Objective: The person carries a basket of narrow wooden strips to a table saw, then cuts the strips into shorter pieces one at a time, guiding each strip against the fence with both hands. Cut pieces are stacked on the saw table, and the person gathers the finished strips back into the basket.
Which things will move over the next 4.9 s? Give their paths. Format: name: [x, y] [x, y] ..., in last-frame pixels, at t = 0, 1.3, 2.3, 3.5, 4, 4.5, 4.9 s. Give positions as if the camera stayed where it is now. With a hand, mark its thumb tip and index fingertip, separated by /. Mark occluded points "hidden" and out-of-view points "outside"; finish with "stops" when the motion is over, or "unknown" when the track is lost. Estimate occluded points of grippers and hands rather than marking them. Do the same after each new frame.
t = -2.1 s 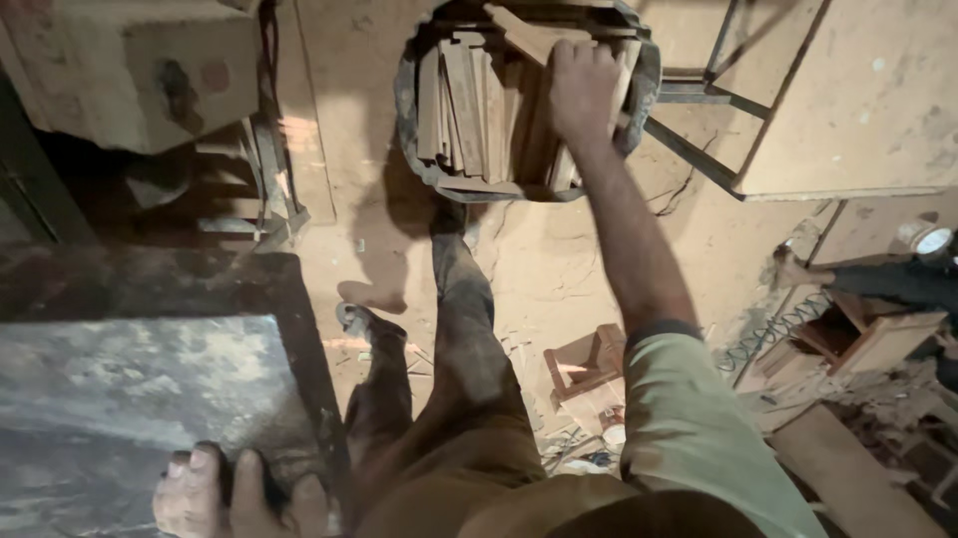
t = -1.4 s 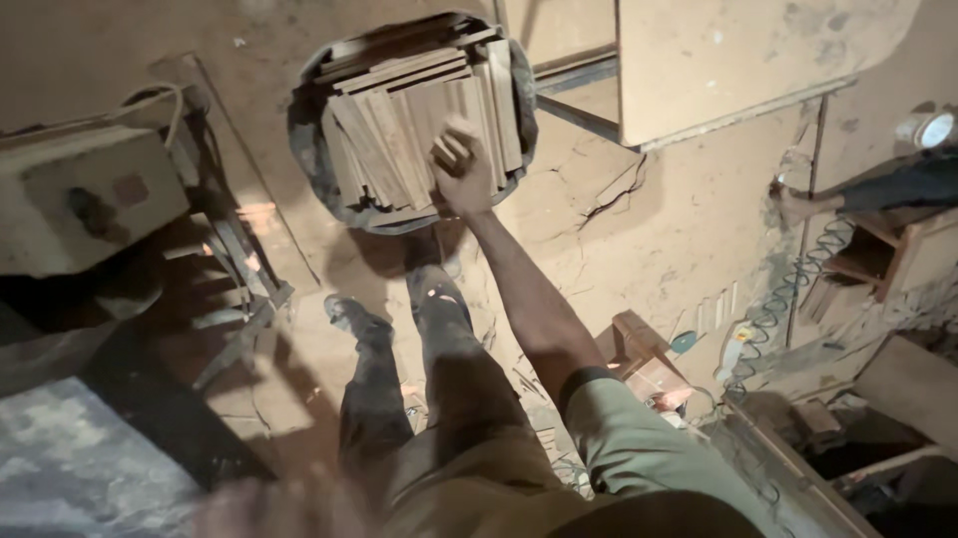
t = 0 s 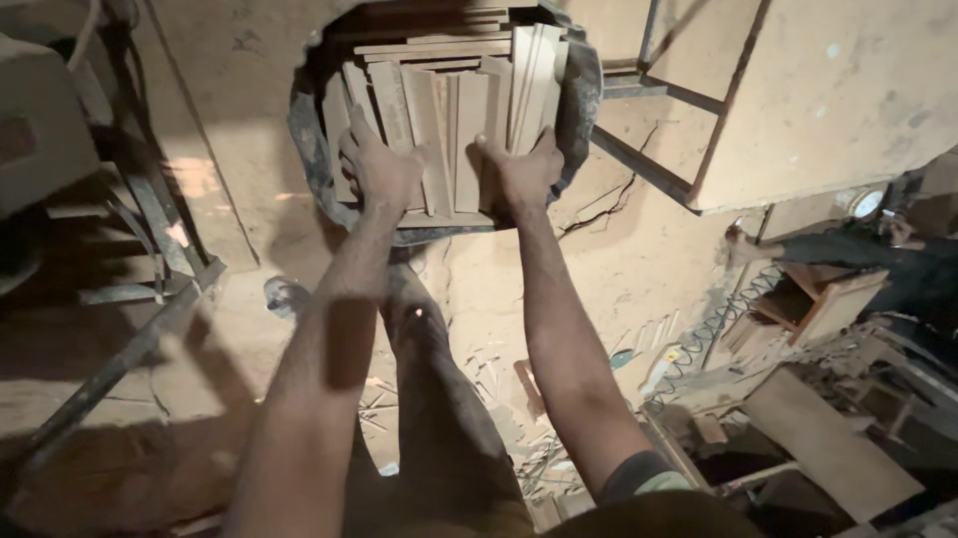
bundle of wooden strips: [472, 131] [476, 138] [460, 135] [529, 191] outside outside outside
left hand: [431, 143]/[350, 91] [450, 157]/[415, 118] [472, 145]/[440, 102] [526, 258]/[510, 236] outside outside outside
right hand: [477, 137]/[560, 118] [480, 183]/[501, 143] [457, 169]/[463, 131] [536, 271]/[532, 242] outside outside outside

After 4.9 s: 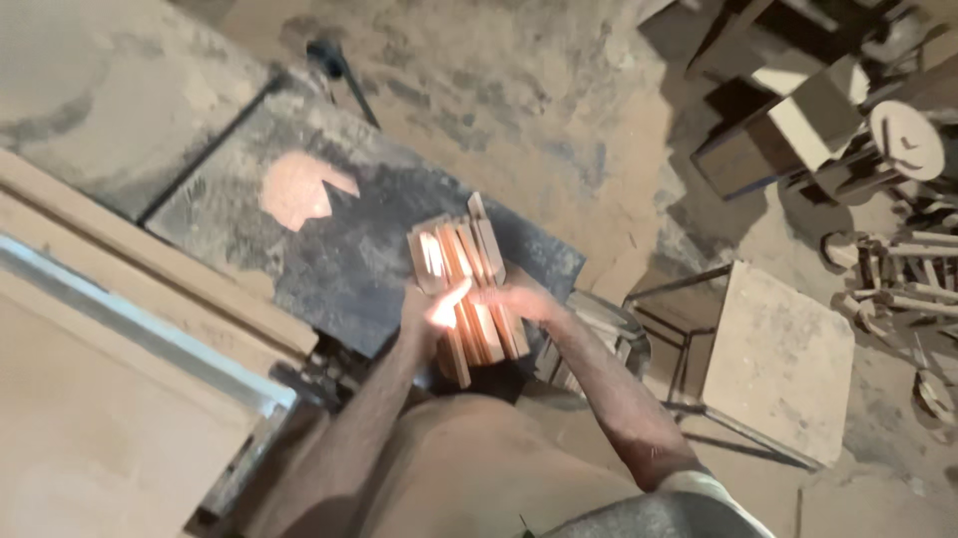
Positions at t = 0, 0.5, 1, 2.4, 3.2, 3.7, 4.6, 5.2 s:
bundle of wooden strips: [467, 291] [460, 300] [454, 297] [450, 308] [455, 302] [457, 299] [440, 311] [445, 306]
wooden strip: hidden hidden hidden [409, 326] [311, 335] [173, 428] [230, 374] [240, 372]
left hand: [464, 285]/[459, 281] [436, 297]/[424, 288] [419, 292]/[436, 292] [427, 326]/[427, 322] [290, 336]/[290, 317] [151, 445]/[156, 418] [249, 379]/[223, 364] [245, 367]/[208, 353]
right hand: [480, 294]/[466, 275] [480, 297]/[491, 267] [459, 311]/[487, 224] [443, 328]/[456, 220] [433, 324]/[452, 217] [434, 320]/[457, 221] [434, 331]/[462, 227] [431, 335]/[454, 225]

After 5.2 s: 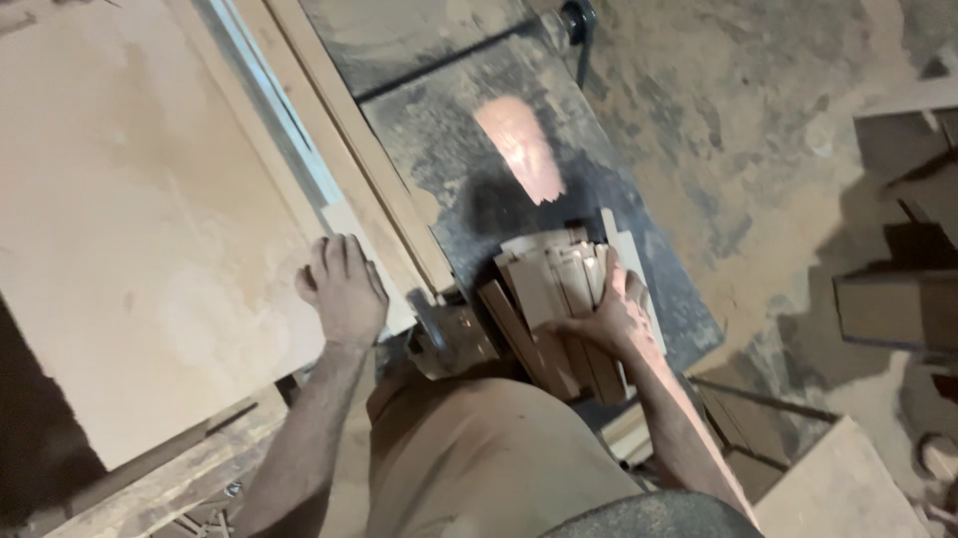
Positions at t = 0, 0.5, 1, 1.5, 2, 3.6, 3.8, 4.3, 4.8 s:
wooden strip: [367, 269] [357, 247] [296, 156] outside hidden hidden hidden hidden hidden
wooden strip: hidden hidden hidden hidden [497, 296] [359, 254] [360, 259] [297, 156] [253, 43]
left hand: [373, 267]/[351, 239] [357, 238]/[337, 211] [293, 154]/[277, 124] outside [515, 315]/[487, 265] [364, 250]/[347, 232] [375, 255]/[357, 233] [315, 164]/[301, 142] [289, 41]/[279, 21]
right hand: [546, 331]/[621, 242] [550, 328]/[619, 248] [552, 329]/[617, 253] [546, 332]/[619, 257] [542, 311]/[610, 235] [551, 299]/[614, 232] [548, 299]/[617, 231] [554, 324]/[628, 248] [549, 327]/[622, 256]

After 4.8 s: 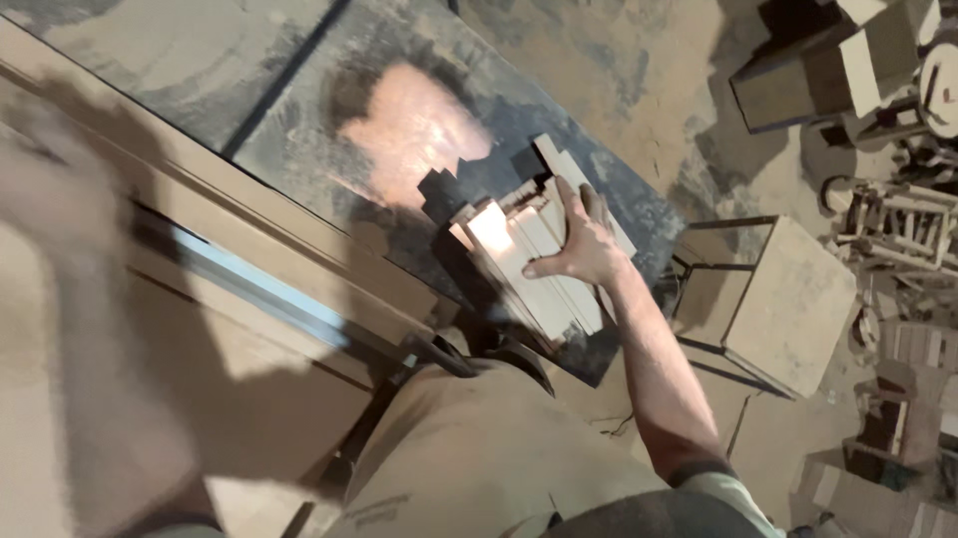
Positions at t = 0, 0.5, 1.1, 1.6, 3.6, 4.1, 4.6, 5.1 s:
bundle of wooden strips: [536, 254] [529, 243] [517, 223] [536, 238] [530, 258] [524, 242] [528, 236] [528, 234]
wooden strip: hidden [492, 250] [444, 270] [294, 385] [73, 185] [8, 151] [8, 151] hidden
wooden strip: hidden hidden hidden hidden hidden [502, 261] [327, 374] [339, 331]
left hand: [83, 118]/[50, 95] [518, 265]/[484, 259] [463, 289]/[458, 285] [270, 405]/[281, 382] [222, 194]/[199, 180] [491, 249]/[466, 252] [305, 327]/[281, 326] [327, 311]/[303, 299]
right hand: [528, 279]/[564, 178] [509, 258]/[538, 167] [491, 247]/[518, 155] [513, 257]/[541, 155] [524, 276]/[563, 175] [503, 258]/[539, 158] [499, 250]/[525, 147] [510, 253]/[541, 151]

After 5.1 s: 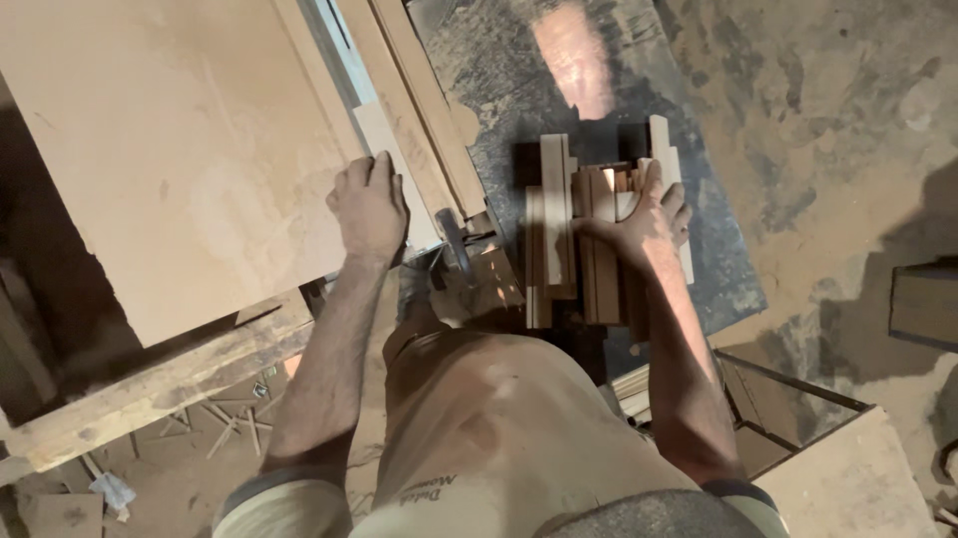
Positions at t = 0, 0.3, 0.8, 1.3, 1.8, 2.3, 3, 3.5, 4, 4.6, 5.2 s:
bundle of wooden strips: [602, 227] [604, 246] [594, 256] [586, 245] [596, 237] [603, 231] [614, 237] [618, 260] [597, 247] [593, 225] [586, 221]
wooden strip: [395, 176] [378, 140] outside outside outside outside outside outside hidden hidden hidden
wooden strip: hidden hidden hidden hidden [558, 209] [411, 181] [388, 162] [330, 34] outside outside hidden
left hand: [396, 177]/[386, 156] [384, 154]/[373, 124] outside [487, 137]/[497, 137] [554, 228]/[534, 214] [394, 191]/[387, 174] [396, 171]/[383, 143] [339, 66]/[331, 31] outside [551, 252]/[525, 201] [545, 224]/[520, 206]
right hand: [575, 231]/[659, 161] [580, 241]/[668, 173] [582, 262]/[666, 197] [570, 245]/[657, 179] [574, 233]/[652, 162] [579, 222]/[656, 152] [589, 231]/[670, 162] [598, 254]/[680, 181] [583, 248]/[670, 180] [572, 230]/[649, 165] [566, 218]/[643, 150]

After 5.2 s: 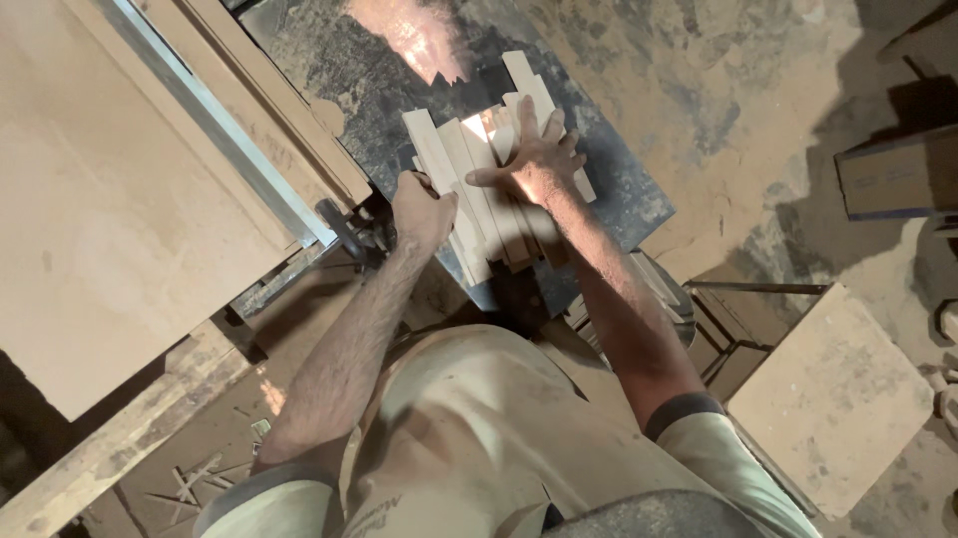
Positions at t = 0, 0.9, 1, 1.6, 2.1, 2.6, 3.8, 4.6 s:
bundle of wooden strips: [494, 182] [509, 184] [509, 185] [523, 215] [507, 205] [504, 185] [508, 185] [521, 213]
wooden strip: [442, 187] [289, 188] [287, 188] [180, 54] outside outside outside hidden
wooden strip: hidden hidden hidden hidden hidden [443, 202] [303, 192] [186, 58]
left hand: [453, 195]/[426, 185] [300, 191]/[282, 175] [302, 190]/[282, 171] [190, 66]/[170, 37] [263, 47]/[245, 29] [470, 234]/[433, 177] [303, 195]/[283, 176] [175, 50]/[155, 25]
right hand: [472, 184]/[527, 101] [485, 181]/[542, 96] [486, 182]/[547, 98] [504, 209]/[566, 124] [489, 204]/[557, 119] [474, 194]/[527, 106] [484, 178]/[539, 91] [503, 207]/[566, 122]

